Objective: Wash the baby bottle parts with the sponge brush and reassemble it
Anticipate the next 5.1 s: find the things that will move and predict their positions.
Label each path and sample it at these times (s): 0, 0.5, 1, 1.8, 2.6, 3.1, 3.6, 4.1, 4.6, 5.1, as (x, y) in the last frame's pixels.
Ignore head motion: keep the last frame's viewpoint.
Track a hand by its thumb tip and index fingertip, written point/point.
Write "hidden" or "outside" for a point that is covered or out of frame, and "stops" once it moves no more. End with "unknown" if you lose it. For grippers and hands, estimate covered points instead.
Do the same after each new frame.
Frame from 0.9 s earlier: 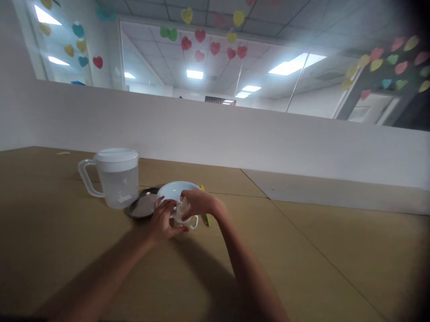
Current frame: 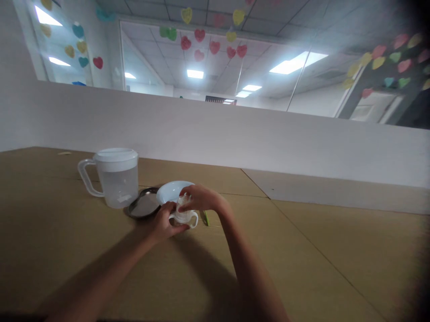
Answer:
clear bottle cap: (184, 201) (174, 196) stops
white screw collar ring: (183, 214) (183, 214) (184, 213) (185, 212) (191, 182) (179, 179) (202, 170) (195, 176) (186, 193) (174, 193)
clear silicone nipple: hidden (184, 206) (186, 205) (185, 205) (194, 176) (183, 174) (206, 166) (199, 170) (188, 187) (177, 189)
bottle straw with weighted ball: hidden hidden hidden hidden (184, 197) (175, 191) (173, 192) (179, 200) hidden hidden
left hand: (187, 224)/(179, 212) (187, 224)/(181, 210) (188, 224)/(181, 209) (187, 225)/(184, 209) (184, 218)/(181, 196) (174, 197)/(176, 194) (168, 194)/(171, 192) (175, 200)/(177, 199) (174, 195)/(175, 186) (178, 199)/(174, 187)
right hand: (179, 211)/(179, 197) (188, 195)/(189, 191) (180, 190)/(183, 200) (184, 200)/(185, 200) (199, 173)/(193, 171) (187, 172)/(183, 170) (211, 166)/(207, 162) (203, 170)/(200, 167) (189, 182)/(189, 182) (178, 189)/(177, 186)

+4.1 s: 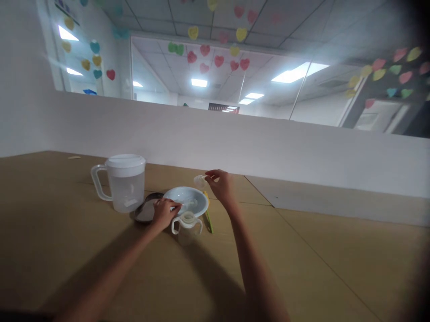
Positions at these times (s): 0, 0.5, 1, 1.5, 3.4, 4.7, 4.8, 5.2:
translucent lidded pitcher: (126, 183) (126, 183) (126, 183) (126, 183) (126, 183) (126, 182) (125, 176) (151, 178)
white screw collar ring: (200, 182) (191, 200) (179, 199) (180, 198) hidden (182, 212) stops
clear silicone nipple: (204, 177) (192, 193) (182, 195) (182, 197) (191, 208) stops
left hand: (179, 206)/(180, 205) (179, 201)/(180, 192) (182, 205)/(179, 193) (181, 206)/(179, 192) (175, 208)/(176, 210) (104, 170)/(103, 179) (108, 161)/(105, 171) (162, 155)/(154, 157)
right hand: (207, 177)/(204, 174) (193, 188)/(193, 189) (183, 195)/(182, 192) (180, 196)/(179, 196) (210, 213)/(212, 216) (214, 215)/(211, 221) stops

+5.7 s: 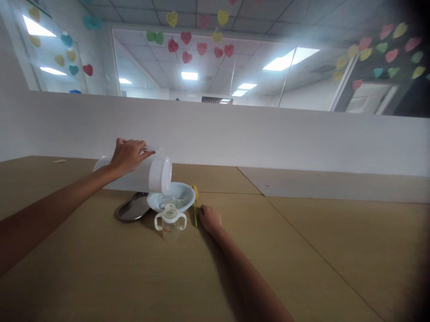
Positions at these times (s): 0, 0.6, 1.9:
translucent lidded pitcher: (138, 174) (140, 177) (109, 178)
left hand: (154, 152)/(145, 153) (154, 153)/(143, 156) (84, 164)/(96, 172)

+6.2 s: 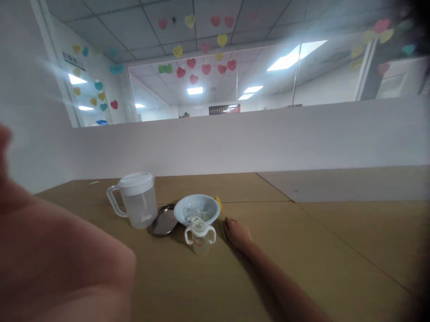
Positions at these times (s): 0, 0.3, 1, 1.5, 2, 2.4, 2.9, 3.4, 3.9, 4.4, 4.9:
yellow sponge brush with green handle: (220, 210) (220, 210) (224, 199) (207, 198) (217, 194) (216, 195) (215, 197) (213, 197) (211, 196) (211, 196) (215, 193)
bottle straw with weighted ball: hidden hidden hidden (194, 199) (197, 190) (201, 191) (198, 196) (196, 194) (196, 194) (196, 192) (194, 185)
right hand: (223, 222)/(223, 227) (221, 222)/(223, 228) (233, 217)/(229, 219) (221, 220)/(217, 211) (224, 217)/(220, 211) (223, 216)/(219, 216) (223, 218)/(220, 219) (221, 219)/(218, 218) (218, 214)/(215, 215) (219, 214)/(216, 215) (221, 213)/(218, 214)

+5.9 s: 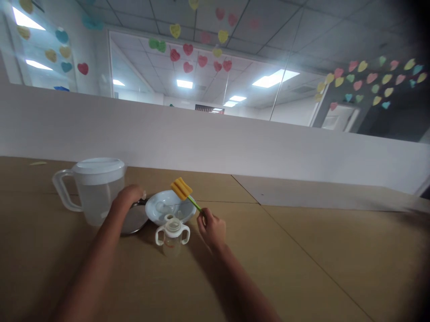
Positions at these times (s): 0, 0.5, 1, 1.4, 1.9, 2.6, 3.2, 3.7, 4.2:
yellow sponge brush with green handle: (189, 197) (188, 198) (190, 198) (196, 195) (198, 196) (186, 202) (190, 199) (193, 198) (200, 195)
clear bottle cap: (163, 209) (163, 209) (169, 205) (169, 178) (184, 175) (168, 180) (141, 201) stops
bottle straw with weighted ball: (143, 200) (136, 219) (128, 224) stops
left hand: (144, 196)/(142, 200) (142, 208)/(143, 209) (170, 212)/(176, 203) (169, 177)/(169, 173) (185, 176)/(189, 168) (173, 182)/(170, 176) (140, 201)/(147, 196) (150, 189)/(153, 186) (177, 204)/(178, 203)
right hand: (201, 214)/(200, 215) (201, 215)/(200, 215) (202, 216)/(201, 215) (204, 213)/(202, 215) (201, 216)/(199, 218) (196, 214)/(199, 226) (198, 213)/(201, 224) (199, 212)/(201, 222) (205, 208)/(207, 222)

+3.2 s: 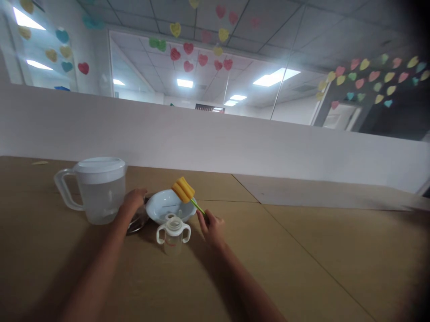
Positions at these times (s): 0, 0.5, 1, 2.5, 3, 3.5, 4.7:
yellow sponge brush with green handle: (191, 199) (194, 197) (201, 194) (195, 197) (194, 197) (197, 196) (193, 199)
white screw collar ring: (170, 216) (170, 216) (170, 216) (170, 216) (170, 216) (176, 181) (138, 206)
left hand: (140, 200)/(147, 195) (151, 189)/(154, 185) (177, 203)/(179, 202) unknown

